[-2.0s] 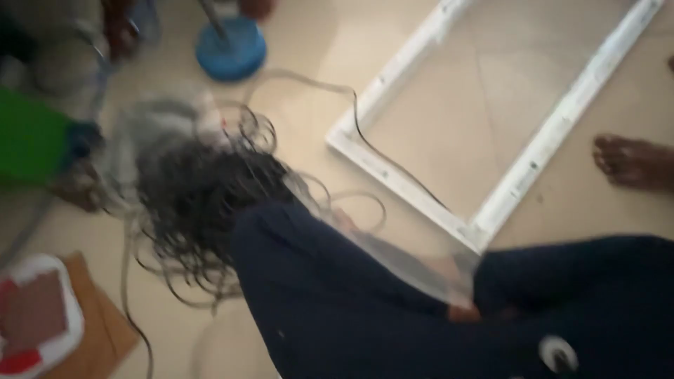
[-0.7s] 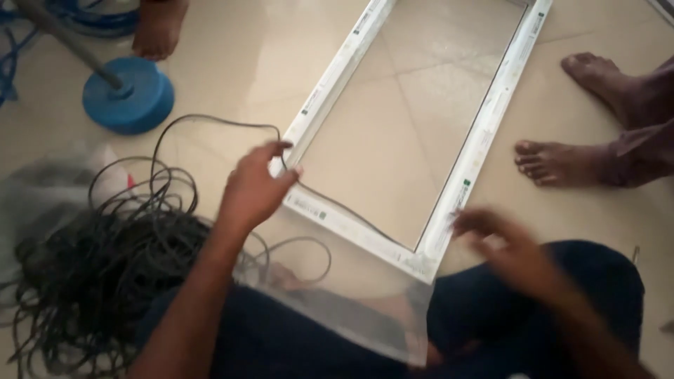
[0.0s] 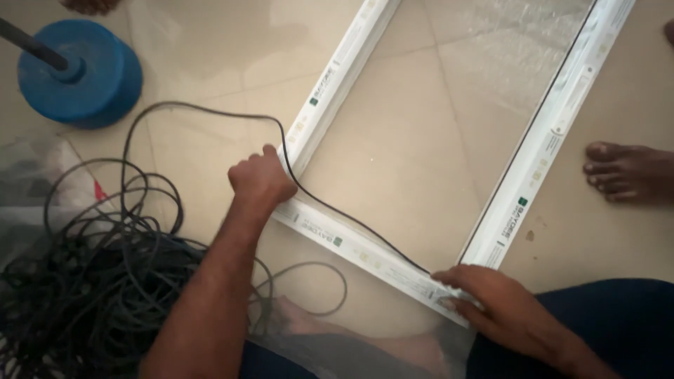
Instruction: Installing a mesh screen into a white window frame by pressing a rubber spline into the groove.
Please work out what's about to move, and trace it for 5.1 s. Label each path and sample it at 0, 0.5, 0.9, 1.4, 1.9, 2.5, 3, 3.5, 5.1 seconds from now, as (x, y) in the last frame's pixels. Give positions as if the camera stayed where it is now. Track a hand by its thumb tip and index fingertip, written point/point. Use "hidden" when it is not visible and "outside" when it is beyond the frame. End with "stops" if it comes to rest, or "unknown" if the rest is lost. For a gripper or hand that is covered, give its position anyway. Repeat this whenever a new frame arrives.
white window frame: (448, 111) (451, 102) (470, 88) (483, 78) (487, 85) (474, 58) (466, 76) (437, 145) (452, 88)
gray mesh screen: (427, 147) (432, 143) (450, 130) (460, 112) (465, 118) (450, 97) (442, 118) (414, 190) (440, 120)
black rubber spline cord: (300, 187) (300, 187) (300, 187) (290, 190) (293, 180) (286, 173) (287, 184) (292, 200) (311, 170)
left hand: (288, 181)/(270, 160) (285, 174)/(273, 155) (297, 166)/(283, 149) (298, 171)/(273, 146) (301, 176)/(283, 148) (291, 172)/(281, 161) (290, 177)/(285, 169) (282, 183)/(287, 174) (312, 169)/(302, 157)
right hand: (452, 299)/(433, 273) (500, 322)/(482, 291) (442, 268)/(430, 243) (306, 194)/(307, 182) (304, 176)/(306, 175) (293, 174)/(295, 170) (305, 185)/(304, 154) outside unknown

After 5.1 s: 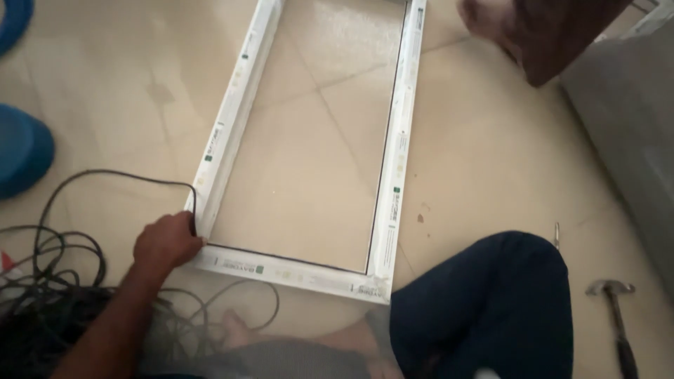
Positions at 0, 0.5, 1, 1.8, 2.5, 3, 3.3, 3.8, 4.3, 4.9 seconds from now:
white window frame: (316, 121) (298, 169) (298, 169) (287, 203) (281, 201) (282, 200) (282, 205) (287, 204) (286, 200) (274, 188)
gray mesh screen: (307, 158) (272, 217) (272, 217) (274, 237) (269, 237) (267, 243) (268, 242) (276, 234) (278, 240) (271, 239)
black rubber spline cord: (200, 240) (227, 273) (227, 273) (244, 269) (251, 262) (249, 264) (241, 268) (250, 263) (252, 266) (247, 305)
black two-wheeled spline roller: hidden (396, 258) (374, 270) (366, 293) (355, 294) (335, 286) (356, 297) (371, 284) (355, 285) (340, 307)
left hand: (200, 240)/(189, 230) (222, 238)/(211, 207) (312, 294)/(314, 251) (293, 284)/(298, 279) (297, 302)/(295, 292) (297, 305)/(291, 293) (296, 290)/(294, 284) (296, 277)/(299, 273) (299, 289)/(298, 282) (310, 330)/(308, 308)

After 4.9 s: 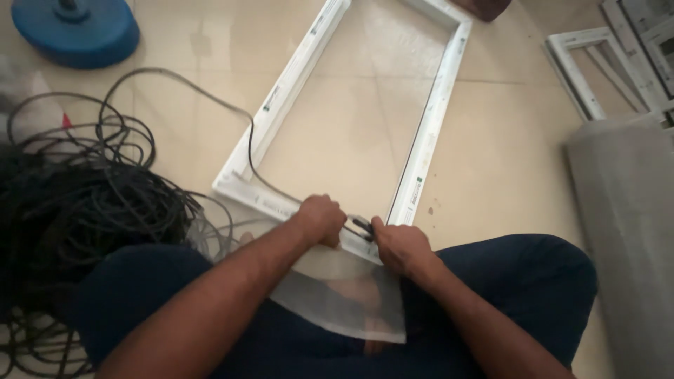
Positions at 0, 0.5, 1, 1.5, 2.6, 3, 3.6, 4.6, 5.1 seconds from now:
white window frame: (348, 116) (341, 115) (330, 132) (336, 133) (333, 134) (329, 137) (334, 140) stops
gray mesh screen: (337, 153) (326, 156) (317, 167) (322, 163) (321, 163) (321, 162) (325, 168) (336, 171) (336, 170)
black rubber spline cord: (297, 201) (298, 195) (298, 178) (307, 162) stops
black two-wheeled spline roller: (368, 227) (375, 230) (372, 224) (372, 228) (384, 226) (374, 226) (361, 218) (349, 211) (369, 226)
left hand: (333, 242)/(332, 228) (329, 216)/(330, 215) (329, 209)/(327, 208) (325, 202)/(325, 203) (325, 197)/(325, 199) stops
right hand: (383, 236)/(384, 228) (386, 240)/(388, 229) (383, 229)/(386, 224) (383, 234)/(388, 235) (390, 232)/(395, 225) (380, 234)/(388, 233) (368, 222)/(377, 223) (360, 217)/(368, 215) (387, 234)/(392, 234)

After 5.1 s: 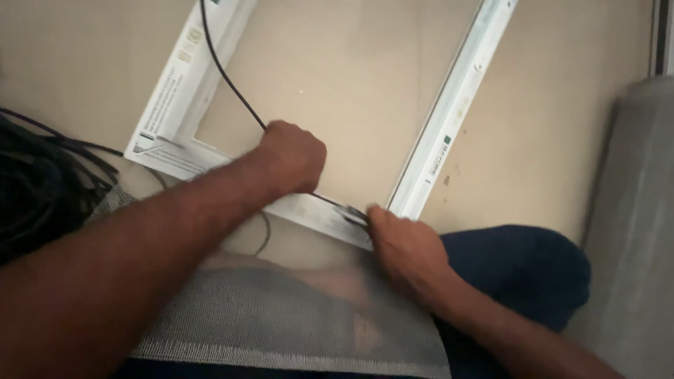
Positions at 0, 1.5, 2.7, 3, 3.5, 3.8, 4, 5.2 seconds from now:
white window frame: (321, 95) (324, 41) (325, 73) (333, 75) (354, 76) (354, 70) (351, 74) (342, 78)
gray mesh screen: (321, 132) (314, 100) (317, 124) (326, 134) (341, 137) (340, 131) (337, 133) (328, 138)
black rubber spline cord: (264, 128) (272, 128) (242, 125) (245, 124) (239, 119) (235, 115) (238, 108) (233, 159)
black two-wheeled spline roller: (361, 218) (363, 210) (324, 184) (318, 181) (312, 182) (323, 184) (299, 181) (260, 170)
left hand: (305, 172)/(305, 168) (301, 174)/(305, 164) (278, 166)/(277, 163) (281, 165)/(279, 159) (273, 161)/(270, 155) (266, 156)/(264, 153) (261, 155)/(262, 145) (218, 152)/(195, 105)
right hand: (384, 234)/(391, 232) (375, 224)/(382, 214) (341, 193)/(349, 191) (332, 190)/(345, 191) (323, 190)/(331, 185) (329, 191)/(335, 187) (319, 191)/(324, 185) (279, 184)/(288, 177)

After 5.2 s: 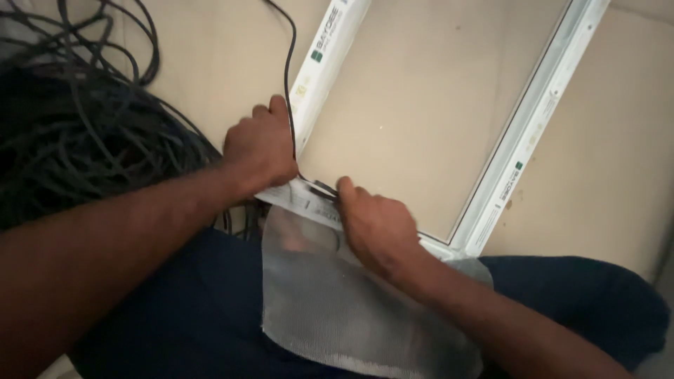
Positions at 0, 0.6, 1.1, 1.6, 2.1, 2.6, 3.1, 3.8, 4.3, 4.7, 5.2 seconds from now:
white window frame: (427, 111) (428, 103) (425, 104) (427, 110) (422, 106) (422, 103) (418, 108) (422, 110) (407, 111) (408, 108) (399, 108)
gray mesh screen: (400, 168) (403, 164) (400, 164) (399, 167) (396, 167) (399, 164) (394, 168) (400, 169) (390, 168) (389, 164) (382, 162)
black rubber spline cord: (298, 172) (311, 170) (309, 177) (310, 179) (310, 180) (301, 169) (296, 158) (292, 163) (281, 164) (283, 163) (275, 162)
black two-wheeled spline roller: (331, 193) (331, 189) (382, 205) (374, 217) (348, 202) (340, 192) (319, 182) (319, 182) (313, 179) (322, 182) (379, 200)
left hand: (290, 166)/(275, 117) (289, 163)/(274, 111) (283, 158)/(272, 110) (283, 159)/(273, 107) (283, 155)/(271, 104) (286, 154)/(271, 103) (287, 161)/(270, 104) (278, 163)/(260, 99) (274, 166)/(255, 99) (273, 167)/(255, 96) (271, 170)/(253, 93)
right hand: (348, 210)/(357, 204) (334, 199)/(347, 193) (386, 215)/(397, 209) (381, 227)/(394, 228) (351, 209)/(367, 206) (343, 202)/(356, 195) (331, 193)/(344, 188) (324, 191)/(336, 184) (325, 190)/(336, 186) (329, 191)/(336, 185) (384, 212)/(394, 212)

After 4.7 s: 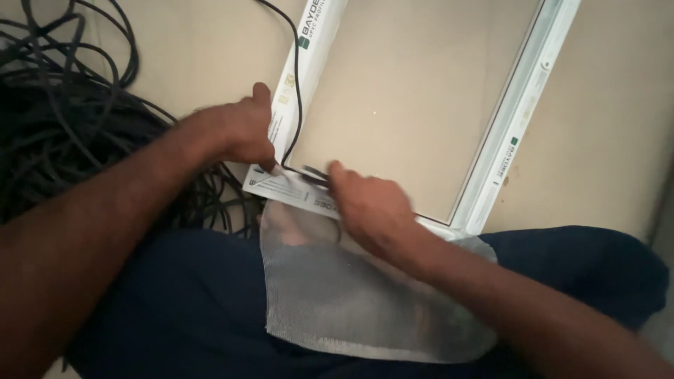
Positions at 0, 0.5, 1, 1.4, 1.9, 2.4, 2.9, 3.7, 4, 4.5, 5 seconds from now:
white window frame: (405, 100) (398, 100) (411, 107) (404, 100) (414, 96) (434, 74) (482, 10) (493, 13) outside outside (623, 3)
gray mesh screen: (390, 158) (383, 157) (394, 163) (388, 155) (395, 153) (409, 139) (439, 84) (456, 72) (479, 58) (637, 76) (604, 80)
black rubber spline cord: (283, 164) (277, 163) (283, 165) (277, 157) (284, 156) (286, 152) (286, 144) (315, 140) (347, 135) (497, 157) (500, 174)
black two-wheeled spline roller: (321, 180) (381, 195) (370, 198) (400, 206) (399, 200) (436, 212) (506, 189) (554, 120) (632, 93) (656, 226) (655, 298)
left hand: (271, 168)/(250, 98) (269, 172)/(248, 96) (274, 168)/(253, 95) (272, 166)/(248, 95) (276, 163)/(253, 90) (281, 160)/(257, 91) (273, 145)/(262, 84) (311, 114)/(300, 94) (341, 131)/(326, 106) (481, 193)/(493, 161) (482, 193)/(509, 184)
right hand: (328, 189)/(336, 183) (386, 207)/(398, 207) (384, 205)/(393, 205) (419, 219)/(428, 219) (415, 212)/(421, 213) (458, 228)/(462, 222) (507, 205)/(517, 190) (550, 122)/(540, 122) (634, 94)/(616, 92) outside/(667, 214) (658, 297)/(652, 290)

